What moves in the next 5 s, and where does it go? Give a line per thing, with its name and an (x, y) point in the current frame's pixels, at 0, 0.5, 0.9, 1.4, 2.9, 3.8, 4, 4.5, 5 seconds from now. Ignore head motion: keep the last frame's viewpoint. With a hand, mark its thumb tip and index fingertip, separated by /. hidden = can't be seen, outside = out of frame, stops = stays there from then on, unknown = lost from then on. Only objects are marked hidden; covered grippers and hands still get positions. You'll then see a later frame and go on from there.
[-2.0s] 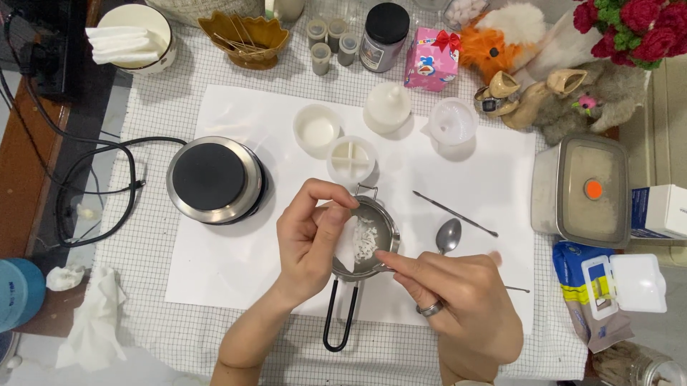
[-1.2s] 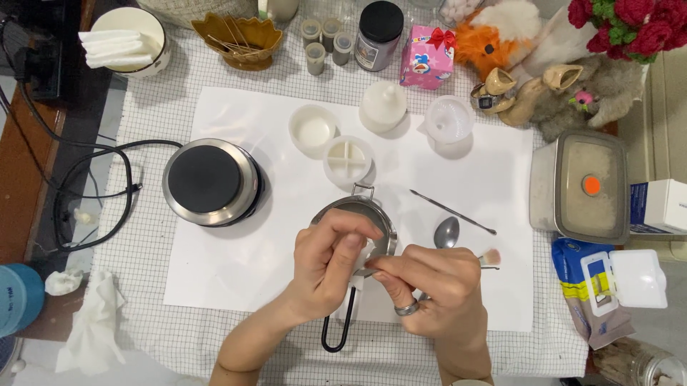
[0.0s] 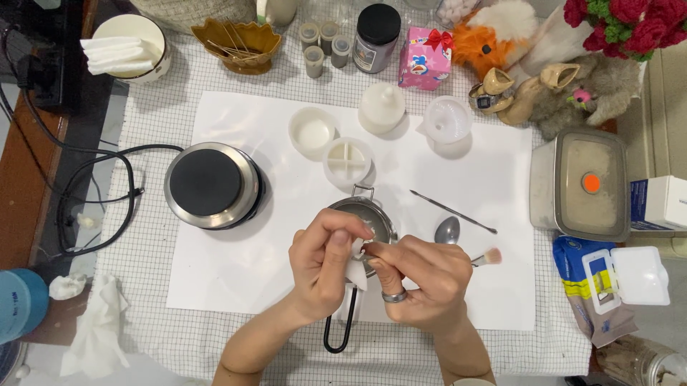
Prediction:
small white wax piece: (357, 266) (366, 259) (371, 236) (384, 244) (392, 248) (381, 272) (378, 274) (384, 281) (376, 274)
metal sculpting tool with flat blade: (414, 261) (422, 266) (429, 254) (429, 259) hidden hidden hidden (445, 276) (441, 264)
left hand: (340, 232)/(364, 235) (349, 245)/(375, 212) (375, 246)/(386, 240) (369, 246)/(373, 252) (382, 251)/(387, 255) (379, 252)/(380, 266) (379, 252)/(375, 270) (389, 260)/(381, 283) (379, 247)/(370, 269)
right hand: (379, 256)/(370, 253) (385, 256)/(380, 231) (397, 241)/(393, 217) (392, 255)/(391, 219) (413, 238)/(394, 222) (399, 267)/(394, 242) (401, 269)/(398, 244) (420, 264)/(406, 240) (396, 268)/(388, 243)

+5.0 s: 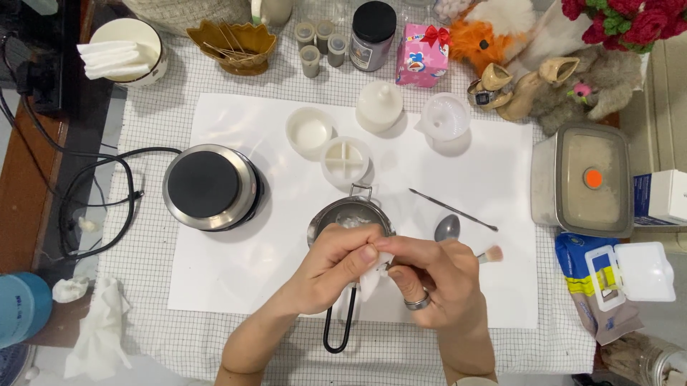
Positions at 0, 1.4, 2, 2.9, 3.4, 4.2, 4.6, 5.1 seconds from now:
small white wax piece: (372, 274) (369, 277) (380, 285) (381, 284) (372, 283) (374, 284) (362, 280) (354, 279)
left hand: (374, 247)/(367, 269) (368, 250)/(366, 271) (387, 261)/(367, 282) (389, 261)/(365, 280) (379, 257)/(368, 275) (379, 256)/(366, 276) (371, 250)/(351, 279) (364, 252)/(344, 273)
right hand: (393, 267)/(384, 243) (390, 274)/(382, 242) (415, 267)/(395, 251) (412, 261)/(393, 253) (395, 266)/(384, 251) (402, 253)/(385, 253) (393, 252)/(377, 240) (398, 254)/(391, 238)

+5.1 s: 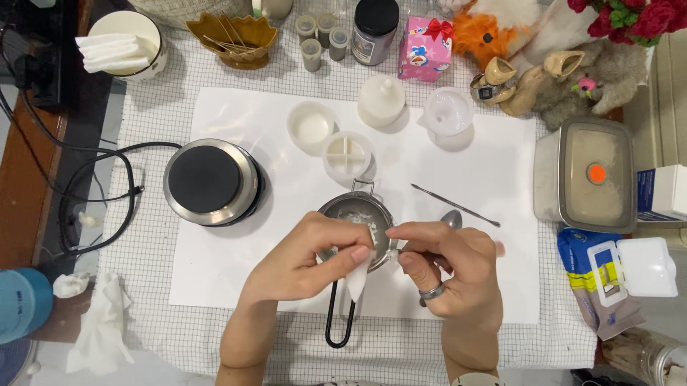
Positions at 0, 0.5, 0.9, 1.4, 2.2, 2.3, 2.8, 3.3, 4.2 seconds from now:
small white wax piece: (357, 274) (355, 269) (357, 278) (360, 297) (361, 291) (362, 294) (357, 290) (373, 234) (357, 247)
metal sculpting tool with flat blade: (440, 258) (450, 267) (443, 261) (434, 264) (434, 262) (436, 260) (429, 257) (424, 259) (413, 263)
left hand: (368, 247)/(347, 268) (357, 241)/(352, 264) (362, 248)/(352, 270) (367, 271)/(368, 286) (372, 265)/(359, 279) (374, 267)/(361, 281) (368, 260)/(354, 277) (374, 233)/(378, 232) (350, 222)/(368, 243)
right hand: (402, 249)/(395, 233) (418, 277)/(380, 254) (397, 282)/(402, 282) (393, 287)/(415, 286) (381, 280)/(410, 280) (382, 280)/(412, 283) (382, 265)/(412, 276) (449, 233)/(431, 207) (397, 281)/(400, 264)

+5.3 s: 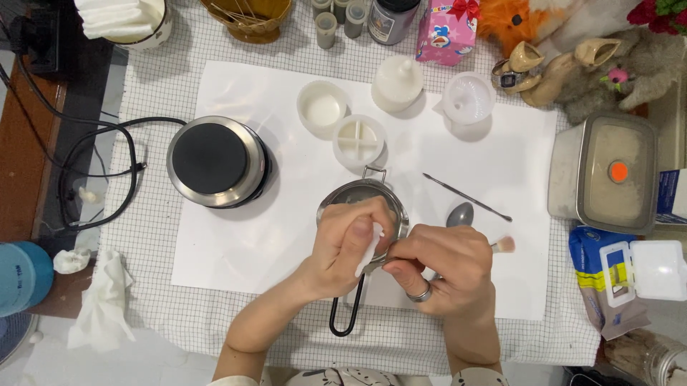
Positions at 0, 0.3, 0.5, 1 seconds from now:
small white wax piece: (369, 248) (368, 245) (376, 263) (367, 259)
left hand: (366, 220)/(385, 248) (355, 229)/(374, 241) (370, 236)/(391, 257) (360, 234)/(378, 257)
right hand: (390, 263)/(395, 261) (391, 258)/(395, 256) (407, 252)/(405, 254) (393, 266)/(393, 263)

